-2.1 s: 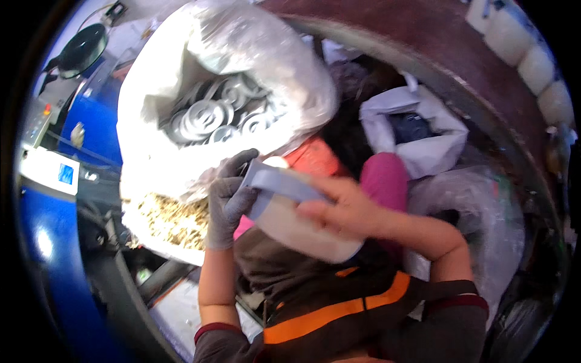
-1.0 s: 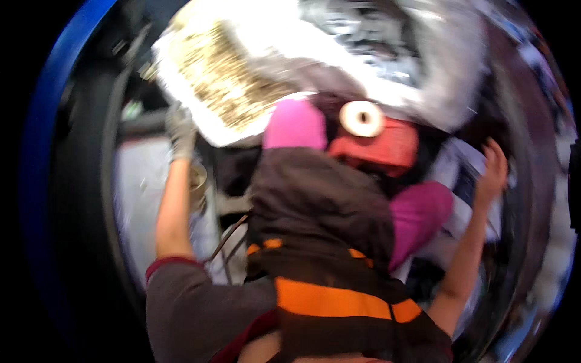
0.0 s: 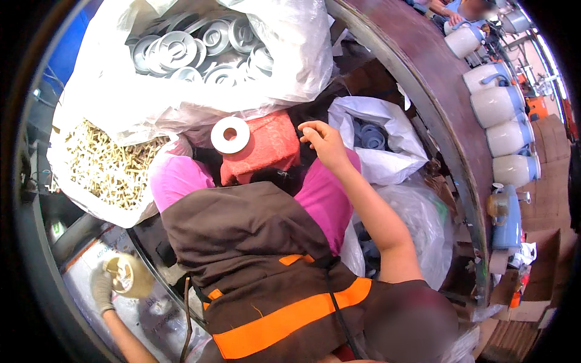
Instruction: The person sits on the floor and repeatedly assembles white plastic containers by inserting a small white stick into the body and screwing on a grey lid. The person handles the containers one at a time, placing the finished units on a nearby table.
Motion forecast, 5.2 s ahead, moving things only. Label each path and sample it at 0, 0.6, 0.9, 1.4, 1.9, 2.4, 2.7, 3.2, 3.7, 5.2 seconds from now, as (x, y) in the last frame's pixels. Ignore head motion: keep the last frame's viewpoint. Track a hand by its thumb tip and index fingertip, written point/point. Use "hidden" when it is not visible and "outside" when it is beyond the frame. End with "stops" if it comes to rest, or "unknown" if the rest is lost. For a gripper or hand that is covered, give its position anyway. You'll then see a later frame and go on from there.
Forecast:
cream plastic jug body: (129, 276) (244, 184) (247, 197) (306, 224) (301, 255) (286, 242) (280, 245) (303, 253) (291, 256) (279, 250)
small white plastic stick: (121, 272) (255, 140) (264, 142) (256, 174) (249, 204) hidden hidden hidden hidden hidden
left hand: (106, 272)/(104, 268) (191, 139)/(205, 134) (222, 164)/(224, 143) (258, 189)/(253, 179) (263, 209)/(249, 213) (126, 144)/(117, 133) (245, 187)/(255, 192) (265, 195)/(278, 191) (263, 192)/(279, 188) (287, 187)/(306, 178)
right hand: (306, 130)/(300, 130) (270, 216)/(296, 133) (276, 217)/(305, 138) (294, 192)/(263, 181) (263, 220)/(262, 205) (267, 213)/(274, 205) (341, 198)/(336, 201) (323, 261)/(324, 261) (340, 275)/(342, 275) (316, 159)/(309, 155)

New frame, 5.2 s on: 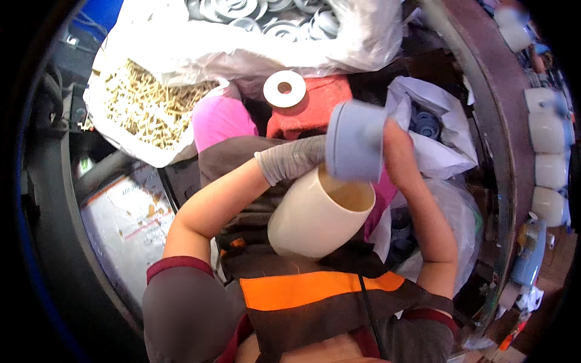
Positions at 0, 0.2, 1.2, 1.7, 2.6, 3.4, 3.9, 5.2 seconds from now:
cream plastic jug body: (320, 213) (310, 206) (299, 198) (297, 203) (309, 215) (315, 99) (319, 98) (299, 128)
grey-blue jug top with handle: (357, 141) (338, 114) (314, 123) (308, 130) (336, 157) (346, 75) (316, 64) (269, 84)
roll of tape: (285, 89) (285, 89) (285, 89) (285, 89) (291, 92) (330, 49) (342, 11) (291, 76)
left hand: (339, 151)/(360, 147) (317, 146)/(334, 149) (272, 103)/(303, 112) (268, 115)/(306, 120) (299, 91)/(298, 77) (340, 63)/(351, 23) (374, 36)/outside (273, 86)/(273, 87)
right hand: (375, 128)/(367, 124) (379, 128)/(372, 115) (364, 127)/(350, 121) (347, 127)/(341, 120) (377, 155)/(385, 178) (347, 81)/(346, 73) (353, 101)/(362, 88) (303, 61)/(301, 70)

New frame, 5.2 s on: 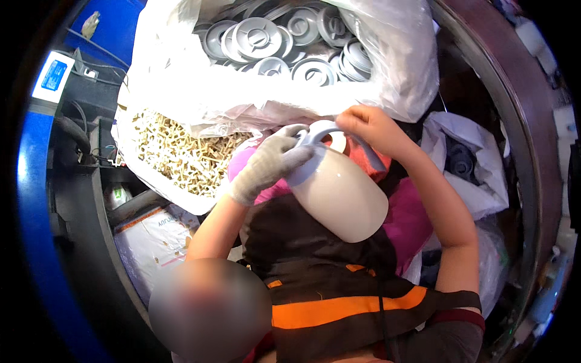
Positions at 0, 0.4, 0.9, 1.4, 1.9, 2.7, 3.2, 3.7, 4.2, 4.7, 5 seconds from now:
cream plastic jug body: (338, 194) (266, 155) (261, 120) (298, 140) (325, 173) (340, 182) (353, 194) (382, 194) (379, 198) (492, 259) (569, 174)
grey-blue jug top with handle: (307, 147) (197, 151) (200, 151) (222, 160) (248, 190) (241, 190) (259, 197) (300, 193) (306, 194) (568, 202) hidden
round grey base lid: (352, 65) (346, 66) (323, 56) (388, 152) (416, 193) (428, 205) (440, 215) (458, 221) (448, 223) (506, 192) (529, 175)
left hand: (311, 153)/(311, 147) (185, 155)/(204, 143) (188, 152)/(205, 140) (207, 166)/(223, 150) (225, 172)/(244, 156) (221, 189)/(250, 166) (230, 205)/(255, 174) (279, 176)/(302, 157) (281, 174)/(309, 161) (304, 165)/(318, 157) (301, 189)/(303, 174)
right hand: (341, 121)/(339, 127) (327, 75)/(334, 80) (333, 70)/(345, 60) (394, 152)/(400, 118) (412, 203)/(427, 154) (403, 186)/(404, 158) (410, 184)/(403, 169) (477, 173)/(441, 136) (476, 171)/(451, 140) (535, 283)/(525, 248) unknown

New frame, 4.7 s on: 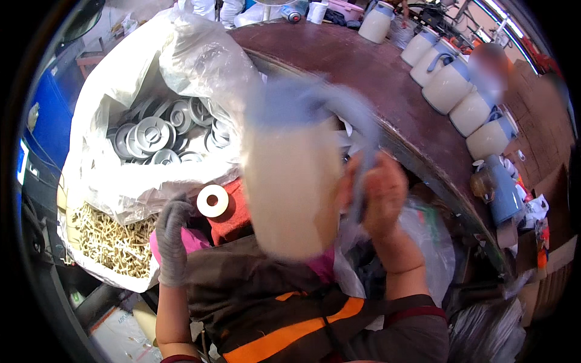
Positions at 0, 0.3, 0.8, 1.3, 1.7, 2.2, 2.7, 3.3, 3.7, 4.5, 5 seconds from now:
cream plastic jug body: (292, 189) (386, 92) (389, 54) hidden hidden hidden hidden hidden hidden hidden hidden
grey-blue jug top with handle: (290, 104) (423, 44) (400, 30) hidden hidden hidden hidden hidden hidden hidden hidden
round grey base lid: (336, 157) (358, 128) hidden hidden hidden hidden hidden hidden hidden hidden hidden
cream plastic jug body: (145, 318) (145, 318) (145, 318) (139, 329) (102, 329) (148, 233) (252, 228) (259, 297) (240, 289) (248, 280) (241, 284)
small white plastic stick: hidden hidden hidden hidden (110, 298) (190, 183) (242, 174) hidden hidden hidden hidden
left hand: (181, 209)/(192, 204) (195, 234)/(194, 224) (112, 296)/(108, 293) (139, 339)/(144, 337) (117, 326)/(115, 316) (128, 253)/(125, 242) (215, 303)/(219, 287) (180, 256)/(182, 259) (201, 255)/(203, 241) (213, 244)/(225, 235) (223, 233)/(237, 230)
right hand: (376, 176)/(351, 167) (428, 96)/(420, 93) (347, 115)/(350, 104) (300, 140)/(297, 132) (249, 175)/(243, 170) (206, 254)/(214, 201) (263, 210)/(252, 167) (258, 281)/(255, 268) (258, 250)/(258, 238) (367, 255)/(367, 258) (370, 257)/(378, 250)

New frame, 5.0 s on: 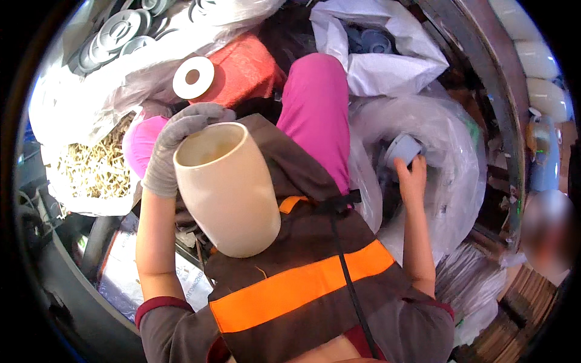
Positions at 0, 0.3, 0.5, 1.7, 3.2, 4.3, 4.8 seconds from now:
roll of tape: (193, 78) (193, 78) (193, 78) (193, 78) (193, 78) (112, 62) (184, 13)
cream plastic jug body: (227, 191) (234, 196) (216, 224) (238, 182) (246, 211) (208, 67) (200, 80)
grey-blue jug top with handle: (403, 152) (391, 133) (202, 145) (211, 84) (230, 136) (241, 5) (222, 34)
left hand: (197, 119)/(218, 111) (241, 127)/(266, 85) (227, 127)/(240, 79) (191, 134)/(208, 110) (198, 160)/(224, 125) (114, 59)/(102, 43) (202, 30)/outside
right hand: (398, 160)/(408, 153) (393, 168)/(399, 136) (215, 198)/(229, 138) (253, 60)/(246, 72) (266, 114)/(264, 109) (282, 9)/(284, 21) (233, 40)/(233, 15)

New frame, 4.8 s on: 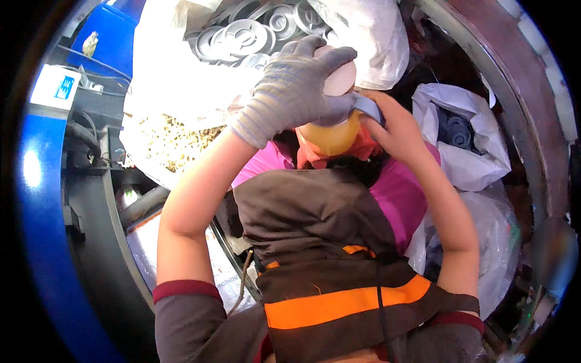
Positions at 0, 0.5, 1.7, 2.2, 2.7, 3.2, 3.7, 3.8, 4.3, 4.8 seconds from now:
roll of tape: (334, 73) hidden (323, 90) (320, 88) (338, 78) (286, 117) (305, 120) stops
cream plastic jug body: (329, 134) (334, 130) (366, 100) (368, 106) (356, 120) (375, 131) (335, 200) (324, 198) (263, 179) (256, 186)
grey-blue jug top with handle: (356, 104) (323, 93) (347, 98) (345, 97) (368, 103) (424, 83) (313, 153) (302, 152) (194, 158) (191, 142)
white sack of blue caps: (459, 134) (459, 134) (456, 101) (453, 89) (434, 74) hidden hidden hidden hidden hidden
left hand: (347, 98)/(350, 50) outside (335, 106)/(331, 57) (333, 107)/(332, 54) (337, 91)/(333, 43) (302, 119)/(290, 98) (309, 168)/(312, 152) (307, 169)/(305, 155) (192, 171)/(193, 160) (187, 158)/(200, 150)
right hand: (364, 114)/(368, 91) (371, 122)/(379, 107) (420, 38)/(423, 38) (413, 89)/(409, 84) (412, 137)/(418, 120) (453, 131)/(444, 130) (353, 180)/(353, 166) (345, 174)/(343, 162) (405, 136)/(407, 137) (376, 134)/(384, 127)

